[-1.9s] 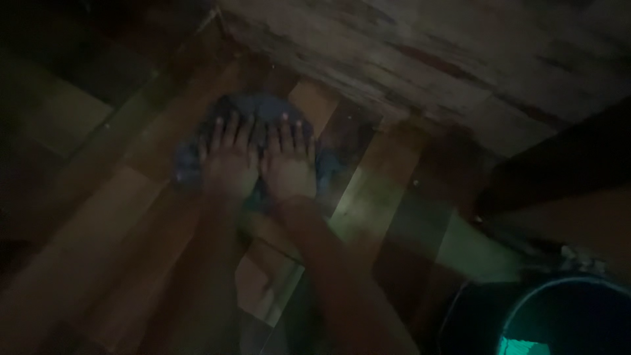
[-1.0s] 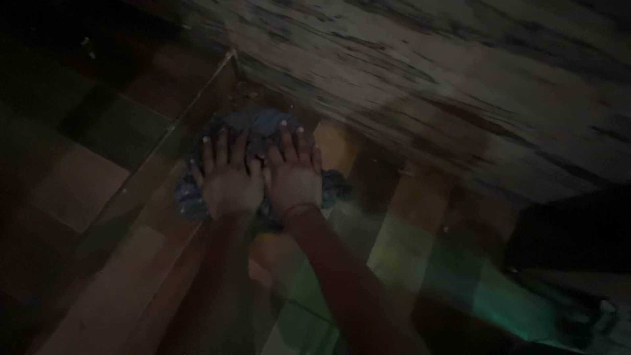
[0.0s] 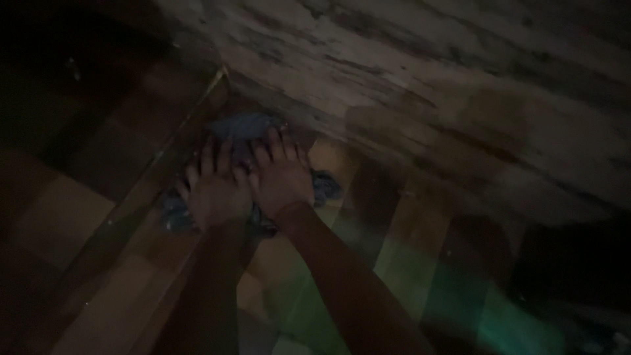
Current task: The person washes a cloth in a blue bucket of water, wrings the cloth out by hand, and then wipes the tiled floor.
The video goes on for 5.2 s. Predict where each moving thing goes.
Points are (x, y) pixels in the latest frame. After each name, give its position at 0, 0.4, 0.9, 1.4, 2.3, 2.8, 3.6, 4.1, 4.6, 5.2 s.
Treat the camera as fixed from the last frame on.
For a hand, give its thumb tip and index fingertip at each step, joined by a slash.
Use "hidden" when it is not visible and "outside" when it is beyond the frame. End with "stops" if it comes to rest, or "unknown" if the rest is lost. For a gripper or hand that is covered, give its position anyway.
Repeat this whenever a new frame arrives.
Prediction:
grey-blue cloth: (246, 176) (239, 161) (241, 142) (232, 137) outside outside outside outside outside outside
left hand: (236, 166)/(224, 140) (232, 159)/(220, 130) (233, 134)/(228, 108) (223, 128)/(220, 106) outside outside outside outside outside outside
right hand: (252, 171)/(259, 143) (238, 161)/(252, 131) (238, 137)/(260, 108) (235, 134)/(244, 108) outside outside outside outside outside outside

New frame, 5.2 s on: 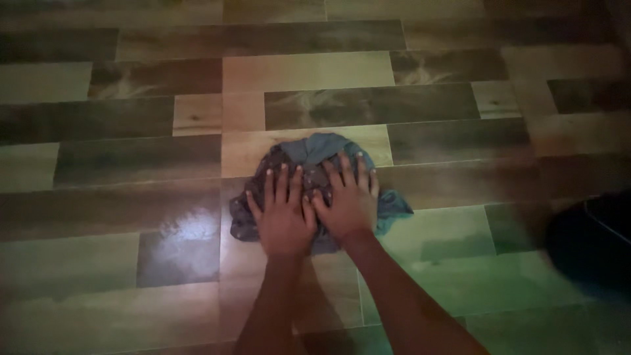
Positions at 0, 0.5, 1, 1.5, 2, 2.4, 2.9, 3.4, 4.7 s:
grey-blue cloth: (312, 190) (320, 187) (318, 187) (286, 221) (152, 326) (273, 257) (397, 252) (404, 250) (405, 231)
left hand: (306, 197)/(298, 169) (308, 194)/(301, 167) (312, 192)/(300, 162) (278, 236)/(269, 199) (168, 328)/(130, 305) (282, 262)/(259, 239) (400, 272)/(393, 236) (401, 263)/(397, 230) (401, 236)/(397, 208)
right hand: (315, 192)/(327, 160) (321, 188)/(332, 159) (321, 188)/(329, 157) (287, 220)/(301, 185) (161, 326)/(150, 290) (286, 257)/(280, 226) (408, 261)/(413, 232) (414, 257)/(425, 226) (416, 235)/(422, 205)

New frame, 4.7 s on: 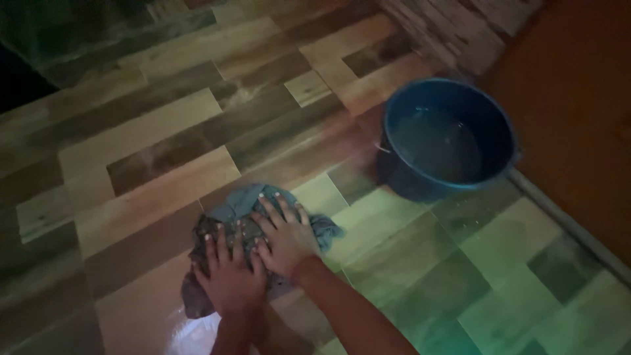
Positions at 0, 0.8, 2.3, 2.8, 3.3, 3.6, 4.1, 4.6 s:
grey-blue cloth: (252, 245) (241, 195) (285, 282) (252, 225) (228, 192) (241, 224) (277, 286) (274, 295)
left hand: (253, 251)/(237, 228) (246, 212)/(228, 190) (285, 280)/(261, 267) (253, 218)/(227, 213) (221, 183)/(203, 178) (231, 228)/(216, 214) (286, 301)/(252, 280) (300, 315)/(252, 290)
right hand: (260, 242)/(255, 214) (245, 202)/(245, 173) (282, 282)/(284, 249) (249, 219)/(247, 194) (228, 194)/(224, 161) (236, 250)/(236, 196) (292, 317)/(275, 257) (294, 319)/(273, 263)

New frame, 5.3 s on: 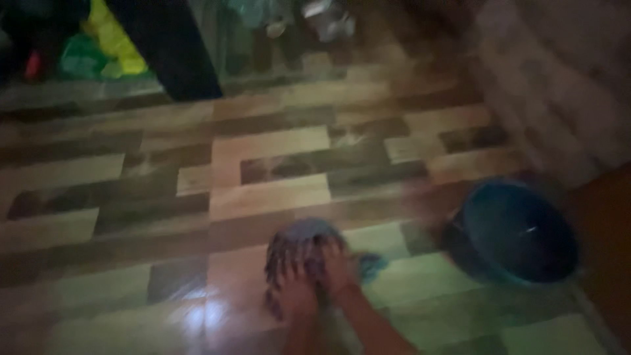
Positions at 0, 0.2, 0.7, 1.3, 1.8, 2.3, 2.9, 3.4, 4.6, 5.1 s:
grey-blue cloth: (312, 258) (329, 253) (513, 160) (517, 197) (474, 224) (435, 275) (426, 268) (434, 283) (443, 294) (465, 283)
blue bucket: (513, 233) (513, 233) (513, 233) (513, 207) (492, 237) (467, 297) (505, 329) stops
left hand: (311, 262)/(299, 238) (322, 255)/(311, 245) (499, 196)/(486, 137) (503, 251)/(500, 247) (480, 285)/(477, 275) (432, 328)/(429, 321) (431, 307)/(425, 293) (428, 294)/(422, 295) (435, 313)/(429, 303) (471, 241)/(460, 220)
right hand: (324, 257)/(323, 230) (338, 254)/(340, 229) (505, 203)/(559, 150) (512, 271)/(506, 257) (487, 305)/(483, 287) outside/(453, 344) (442, 324)/(444, 281) (442, 337)/(438, 326) (443, 328)/(438, 322) (479, 277)/(480, 269)

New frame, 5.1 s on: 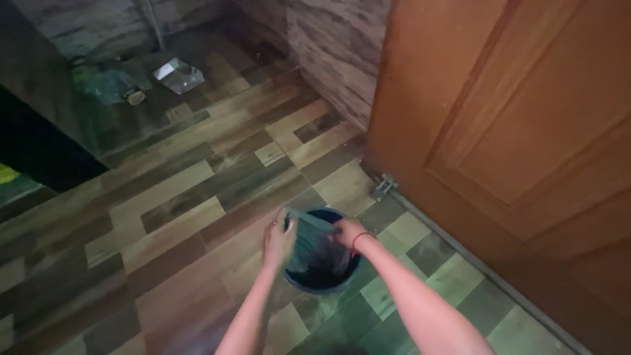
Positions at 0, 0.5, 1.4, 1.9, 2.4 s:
grey-blue cloth: (315, 245) (319, 241) (318, 248) (308, 207) (323, 248)
left hand: (292, 218)/(287, 209) (296, 220)/(284, 209) (313, 251)/(302, 237) (299, 189)/(301, 182) (311, 260)/(308, 233)
right hand: (331, 237)/(334, 232) (325, 204)/(336, 203) (324, 260)/(323, 235) (305, 221)/(311, 207) (321, 270)/(318, 262)

